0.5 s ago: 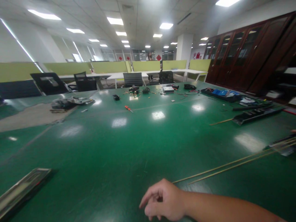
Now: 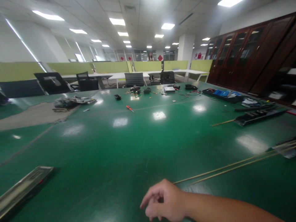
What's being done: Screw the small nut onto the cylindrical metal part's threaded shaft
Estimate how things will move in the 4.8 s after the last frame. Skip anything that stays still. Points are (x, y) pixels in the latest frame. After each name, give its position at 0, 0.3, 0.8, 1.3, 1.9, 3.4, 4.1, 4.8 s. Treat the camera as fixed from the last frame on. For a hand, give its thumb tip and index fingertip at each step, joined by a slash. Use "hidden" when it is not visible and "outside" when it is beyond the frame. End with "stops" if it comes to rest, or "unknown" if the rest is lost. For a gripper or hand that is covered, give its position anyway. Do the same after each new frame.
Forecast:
cylindrical metal part with threaded shaft: hidden hidden (140, 174) (148, 180) (147, 180) (145, 182) stops
right hand: (143, 218)/(139, 211) outside/(138, 206) (155, 182)/(155, 158) (153, 187)/(149, 175) (153, 183)/(151, 180) stops

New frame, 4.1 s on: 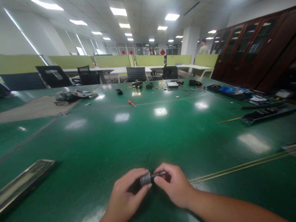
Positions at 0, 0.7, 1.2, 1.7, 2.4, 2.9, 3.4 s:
left hand: (148, 184)/(148, 174) (147, 183)/(147, 174) (146, 183)/(146, 174) (146, 183)/(146, 173) (146, 183)/(146, 174) (145, 182)/(144, 173) (143, 181)/(143, 172)

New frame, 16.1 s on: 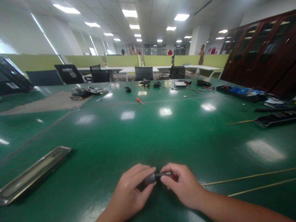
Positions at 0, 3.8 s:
right hand: (162, 179)/(160, 179) (159, 192)/(153, 185)

